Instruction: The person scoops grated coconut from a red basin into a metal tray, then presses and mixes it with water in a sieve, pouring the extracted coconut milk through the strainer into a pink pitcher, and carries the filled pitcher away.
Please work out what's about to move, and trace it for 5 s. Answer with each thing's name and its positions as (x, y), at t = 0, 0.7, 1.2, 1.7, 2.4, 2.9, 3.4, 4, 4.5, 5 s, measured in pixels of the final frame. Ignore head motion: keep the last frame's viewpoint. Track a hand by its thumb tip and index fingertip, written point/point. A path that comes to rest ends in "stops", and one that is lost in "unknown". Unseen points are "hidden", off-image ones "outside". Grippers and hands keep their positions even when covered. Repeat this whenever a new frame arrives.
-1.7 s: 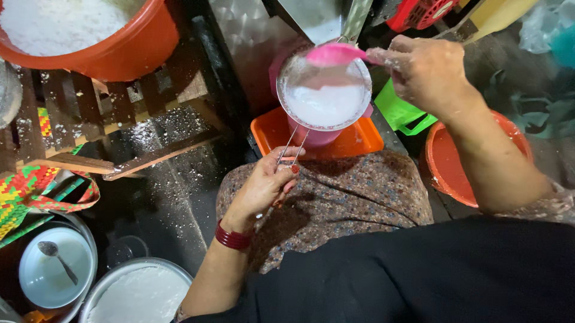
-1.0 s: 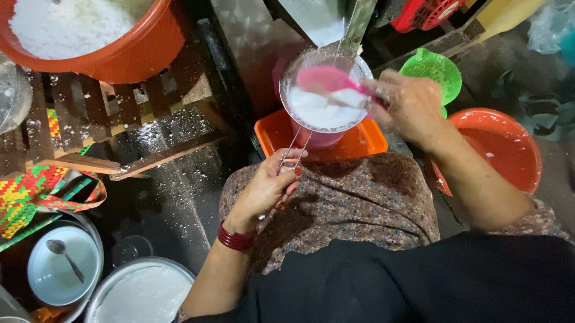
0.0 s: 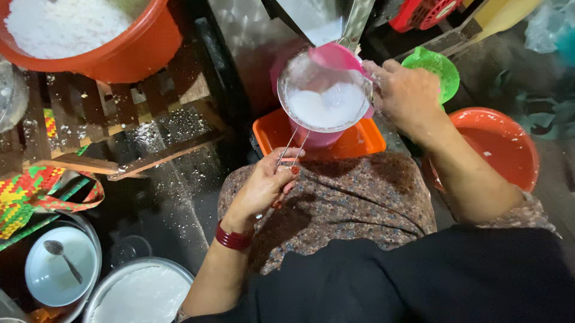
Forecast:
pink plastic rice spoon: (349, 62) (348, 106) (344, 97) (351, 64) (333, 112) (335, 85) (325, 95) (339, 112) (366, 104) outside
metal strainer with long wire handle: (324, 90) (324, 89) (325, 87) (324, 87) (326, 87) (324, 87) (326, 88) (325, 90) (326, 85) (339, 72)
left hand: (294, 173)/(302, 155) (294, 173)/(302, 153) (296, 170)/(305, 153) (303, 171)/(309, 153) (302, 171)/(309, 154) (298, 169)/(305, 153) (299, 171)/(305, 156) (290, 172)/(299, 156) (292, 167)/(302, 150) (304, 161)/(310, 136)
right hand: (363, 91)/(358, 71) (375, 112)/(378, 104) (378, 100)/(371, 94) (374, 107)/(364, 78) (370, 129)/(352, 111) (357, 95)/(340, 84) (356, 114)/(346, 103) (374, 127)/(349, 114) (386, 108)/(366, 102) outside

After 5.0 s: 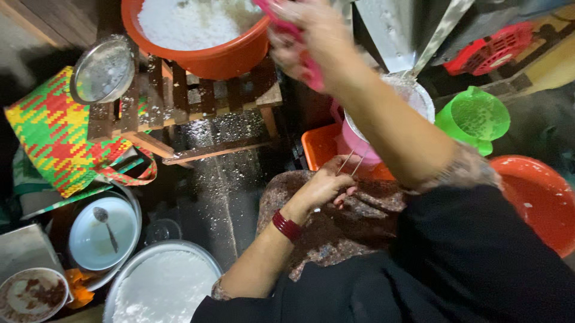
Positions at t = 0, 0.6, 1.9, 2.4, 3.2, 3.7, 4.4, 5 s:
pink plastic rice spoon: (284, 29) (240, 11) (526, 129) outside (535, 44) (508, 46) (486, 46) (437, 55)
metal strainer with long wire handle: (400, 106) (393, 109) (410, 110) (402, 112) (407, 112) stops
green plastic pitcher: (473, 120) (473, 120) (472, 128) (531, 112) (519, 111) (514, 97) (505, 88) (482, 90)
left hand: (352, 181)/(359, 159) (348, 188)/(355, 163) (343, 181)/(347, 167) (340, 178)/(350, 171) (347, 176)/(356, 170) (345, 179)/(356, 168) stops
right hand: outside/(270, 14) (252, 14)/(249, 11) (508, 123)/(498, 123) outside (527, 71)/(537, 56) (512, 71)/(533, 57) (510, 71)/(529, 47) (501, 83)/(536, 75)

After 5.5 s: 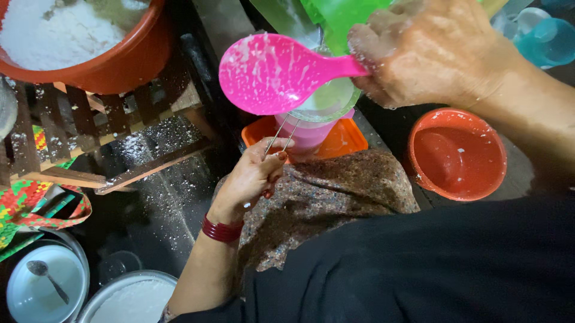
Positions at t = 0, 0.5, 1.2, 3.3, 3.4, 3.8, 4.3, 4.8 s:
pink plastic rice spoon: (296, 72) (269, 78) (298, 70) (450, 49) (411, 53) (332, 68) (324, 100) (340, 77)
metal strainer with long wire handle: (322, 94) (317, 93) (320, 100) (316, 86) (316, 86) (309, 92) stops
green plastic pitcher: (346, 20) (324, 13) (369, 25) (391, 81) stops
left hand: (283, 159)/(292, 146) (276, 160)/(288, 147) (280, 165)/(290, 150) outside/(368, 290) (331, 248)/(313, 227) (275, 166)/(276, 147) (280, 162)/(289, 143) (284, 161)/(293, 141)
right hand: (360, 79)/(374, 48) (349, 64)/(358, 35) (364, 71)/(383, 61) (442, 81)/(442, 82) (422, 99)/(420, 79) (371, 107)/(347, 79) (360, 102)/(335, 85) (373, 112)/(349, 84)

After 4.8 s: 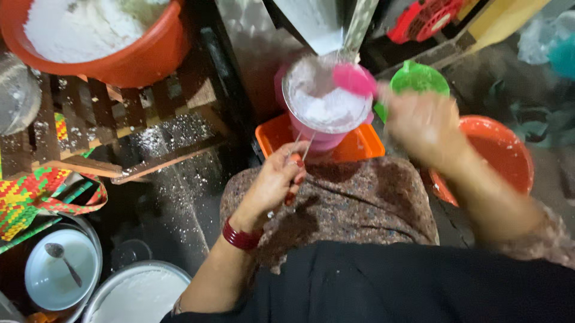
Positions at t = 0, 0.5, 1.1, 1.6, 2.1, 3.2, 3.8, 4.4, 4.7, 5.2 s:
pink plastic rice spoon: (361, 83) (344, 78) (324, 111) (338, 114) (356, 97) (178, 23) (144, 30) (485, 81) (434, 95) (414, 82)
green plastic pitcher: (416, 83) (416, 83) (416, 83) (416, 83) (416, 83) (416, 83) (416, 83) (416, 83) (417, 99) (510, 68)
left hand: (298, 166)/(308, 145) (299, 167)/(309, 144) (298, 170)/(306, 150) (299, 171)/(307, 149) (301, 165)/(308, 141) (307, 167)/(318, 144) (298, 169)/(307, 155) (269, 169)/(265, 150) (315, 155)/(301, 132) (263, 149)/(269, 145)
right hand: (393, 121)/(370, 91) (381, 110)/(359, 84) (355, 123)/(340, 112) (364, 132)/(352, 119) (379, 110)/(362, 110) outside (168, 47)/(152, 23) (433, 122)/(446, 102) (418, 123)/(426, 114) (503, 103)/(523, 87)

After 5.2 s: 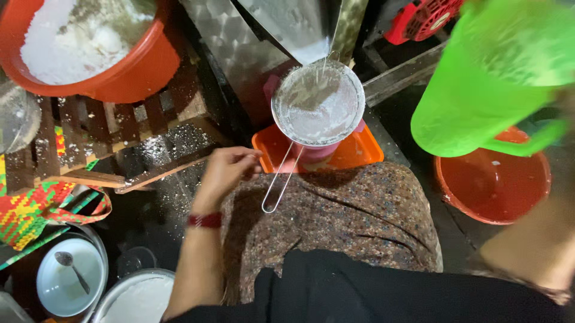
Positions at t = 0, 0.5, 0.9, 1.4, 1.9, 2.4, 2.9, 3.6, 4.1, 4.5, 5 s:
pink plastic rice spoon: (411, 89) (294, 60) (241, 185) (336, 136) (365, 113) (296, 147) (69, 27) (123, 39) stops
metal strainer with long wire handle: (317, 103) (317, 103) (317, 103) (317, 103) (318, 94) (229, 114) (176, 157) (163, 160) (169, 156) (164, 170) (231, 137)
green plastic pitcher: (492, 81) (110, 112) (153, 196) (216, 146) (220, 134) (241, 180) (228, 201) (235, 191) (239, 185) (240, 193) (260, 182)
pink plastic pitcher: (317, 151) (317, 151) (317, 151) (317, 151) (317, 151) (317, 151) (317, 151) (317, 151) (322, 109) (325, 109) (347, 112)
left hand: (260, 158)/(266, 153) (260, 256)/(226, 174) (100, 222)/(119, 201) (199, 184)/(195, 180) (222, 156)/(197, 154) (224, 161)/(215, 145) (187, 202)/(178, 185) (164, 212)/(158, 192) (158, 208)/(152, 193) (154, 222)/(151, 204) (220, 179)/(208, 166)
right hand: (503, 106)/(523, 88) (255, 136)/(262, 92) (250, 198)/(238, 199) (325, 174)/(304, 160) (388, 149)/(381, 120) (347, 160)/(325, 130) (174, 31)/(149, 15) (297, 113)/(297, 102) (263, 150)/(282, 105) (256, 133)/(279, 93) (303, 162)/(306, 149)

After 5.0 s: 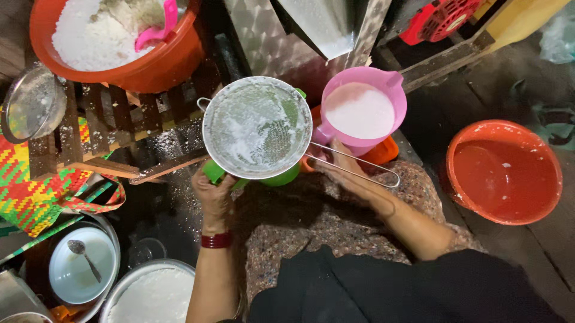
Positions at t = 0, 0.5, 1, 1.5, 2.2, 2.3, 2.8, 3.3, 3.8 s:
metal strainer with long wire handle: (257, 127) (299, 119) (300, 118) (337, 108) (339, 119) (339, 119) (339, 119) hidden hidden
green plastic pitcher: (277, 175) (298, 168) (300, 164) (289, 145) (303, 155) (303, 155) (303, 155) hidden hidden
pink plastic pitcher: (361, 109) (376, 113) (408, 107) (494, 87) outside outside outside outside hidden
left hand: (236, 172)/(225, 158) (267, 154)/(260, 142) (268, 153)/(263, 139) (301, 155)/(296, 140) (276, 175)/(254, 154) (287, 183)/(266, 160) outside outside unknown
right hand: (315, 158)/(318, 146) (389, 147)/(390, 149) (448, 144)/(450, 148) (514, 152)/(522, 143) outside outside unknown

